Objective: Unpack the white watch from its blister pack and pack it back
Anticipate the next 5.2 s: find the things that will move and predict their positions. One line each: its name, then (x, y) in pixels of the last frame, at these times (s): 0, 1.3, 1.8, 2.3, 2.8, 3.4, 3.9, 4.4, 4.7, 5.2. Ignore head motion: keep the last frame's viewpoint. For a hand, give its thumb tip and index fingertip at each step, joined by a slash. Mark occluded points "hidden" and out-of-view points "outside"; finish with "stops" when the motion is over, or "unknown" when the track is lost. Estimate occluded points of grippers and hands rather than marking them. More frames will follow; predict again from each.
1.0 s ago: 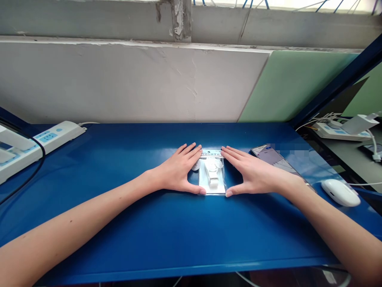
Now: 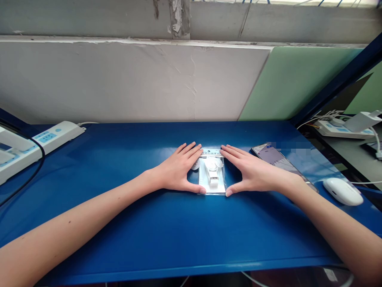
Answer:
white wristwatch: (212, 168) (213, 161) (213, 167) (213, 164) stops
clear blister pack with white card: (212, 171) (210, 162) (211, 166) (211, 164) stops
left hand: (206, 195)/(204, 150) (198, 164)/(204, 152) (202, 186)/(205, 154) (206, 178)/(205, 151) stops
right hand: (226, 197)/(220, 150) (224, 168)/(233, 169) (223, 171)/(216, 150) (222, 179)/(216, 151) (221, 179)/(218, 152) (220, 178)/(216, 152) (220, 178)/(216, 152) (220, 177)/(214, 152) (220, 183)/(215, 152) (221, 181)/(215, 153)

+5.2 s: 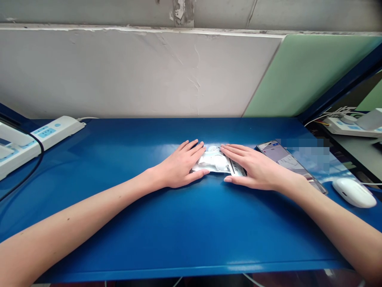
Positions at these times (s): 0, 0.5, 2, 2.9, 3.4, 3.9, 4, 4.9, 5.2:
clear blister pack with white card: (217, 161) (214, 158) (214, 164) (210, 162) stops
left hand: (208, 172)/(208, 150) (204, 164)/(208, 159) (211, 174)/(209, 149) (206, 172)/(207, 151) stops
right hand: (225, 179)/(218, 150) (231, 167)/(222, 159) (219, 177)/(216, 153) (212, 170)/(214, 149) (212, 169)/(210, 148) (223, 165)/(213, 154) (222, 163)/(214, 154) (225, 162)/(216, 156) (225, 162)/(217, 155)

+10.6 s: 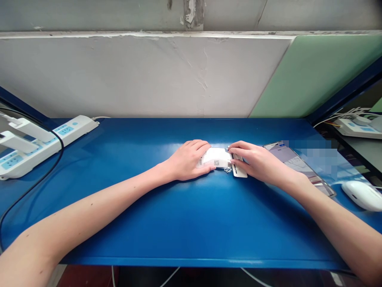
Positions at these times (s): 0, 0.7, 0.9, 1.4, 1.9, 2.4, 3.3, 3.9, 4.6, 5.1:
white wristwatch: hidden (232, 156) (233, 155) (233, 156) (237, 153) (233, 152) (254, 138) (257, 130) (258, 135) (256, 136)
right hand: (231, 161)/(228, 157) (235, 160)/(232, 154) (231, 162)/(229, 154) (229, 159)/(228, 154) (235, 159)/(236, 152) (234, 155)/(228, 152) (240, 143)/(244, 141) (253, 130)/(247, 129) (255, 136)/(245, 128) (253, 140)/(243, 130)

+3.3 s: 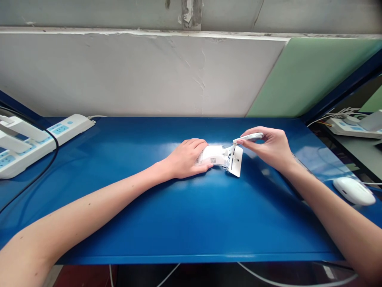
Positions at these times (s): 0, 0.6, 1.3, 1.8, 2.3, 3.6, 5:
white wristwatch: (251, 137) (254, 129) (255, 134) (252, 135) (256, 133) (219, 118) (222, 119)
clear blister pack with white card: (218, 158) (219, 158) (219, 158) (220, 159) (221, 159) (229, 162) (229, 162)
left hand: (212, 166)/(210, 149) (211, 167)/(210, 149) (212, 168)/(211, 147) (214, 170)/(213, 149) (216, 165)/(219, 149) (223, 142)/(235, 155) (221, 146)/(237, 160)
right hand: (237, 141)/(241, 140) (250, 129)/(244, 128) (252, 135)/(242, 127) (250, 138)/(240, 129) (253, 136)/(246, 125) (214, 111)/(199, 114) (235, 88)/(205, 111)

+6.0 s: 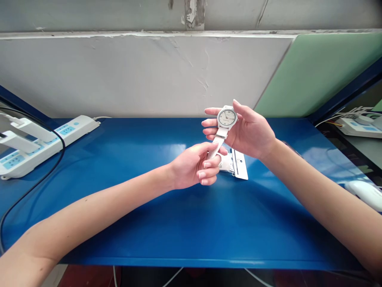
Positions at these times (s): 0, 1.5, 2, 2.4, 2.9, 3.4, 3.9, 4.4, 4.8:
white wristwatch: (226, 120) (228, 120) (227, 120) (228, 122) (227, 124) (227, 121) (243, 121) (233, 121) (226, 125)
left hand: (218, 145)/(225, 154) (225, 149)/(232, 150) (228, 153)/(236, 153) (231, 153)/(238, 153) (232, 158)/(242, 157) (224, 157)/(233, 154) (213, 125)/(242, 153) (228, 142)/(248, 172) (238, 149)/(238, 152)
right hand: (232, 94)/(209, 111) (220, 115)/(215, 108) (220, 116)/(215, 109) (221, 115)/(215, 112) (221, 115)/(214, 113) (233, 105)/(213, 108) (238, 91)/(235, 112) (241, 89)/(232, 110) (231, 98)/(216, 112)

